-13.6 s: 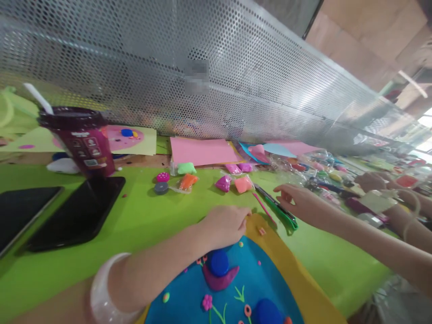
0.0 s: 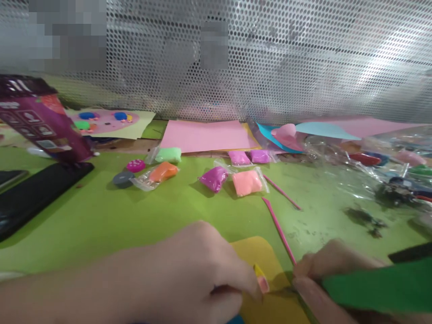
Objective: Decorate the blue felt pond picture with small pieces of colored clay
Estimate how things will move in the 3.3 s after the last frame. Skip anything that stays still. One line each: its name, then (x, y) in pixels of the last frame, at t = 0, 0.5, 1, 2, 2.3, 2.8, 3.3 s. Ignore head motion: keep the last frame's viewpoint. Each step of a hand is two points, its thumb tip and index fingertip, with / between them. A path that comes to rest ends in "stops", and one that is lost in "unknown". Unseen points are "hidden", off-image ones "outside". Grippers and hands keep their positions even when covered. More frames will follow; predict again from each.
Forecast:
green utility knife: (326, 221) (288, 193) (294, 184) (305, 200) stops
left hand: (227, 285)/(259, 308) (231, 217)/(254, 216) (246, 206)/(240, 170) (263, 226)/(261, 204) (271, 233)/(264, 242) (268, 233)/(258, 243) (249, 202)/(245, 215)

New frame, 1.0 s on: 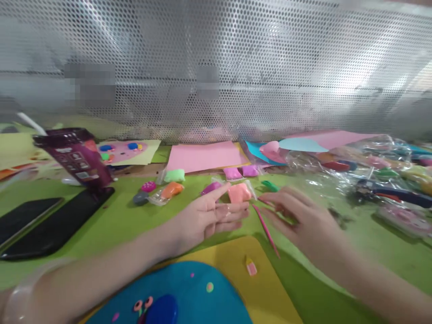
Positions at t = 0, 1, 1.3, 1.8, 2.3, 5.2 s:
green utility knife: (275, 191) (284, 202) stops
left hand: (233, 208)/(230, 183) (245, 220)/(246, 207) (249, 223)/(246, 232) (248, 224)/(242, 233) (236, 206)/(234, 216) (234, 207)/(230, 217)
right hand: (265, 204)/(262, 201) (253, 225)/(244, 230) (255, 227)/(244, 227) (254, 226)/(244, 228) (252, 216)/(249, 223) unknown

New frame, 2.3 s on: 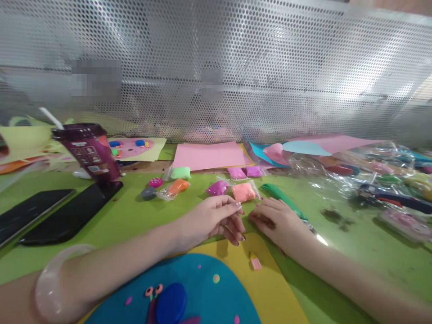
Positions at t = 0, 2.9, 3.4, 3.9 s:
left hand: (242, 204)/(240, 213) (240, 205)/(237, 214) (240, 205)/(237, 215) (238, 214)/(236, 212)

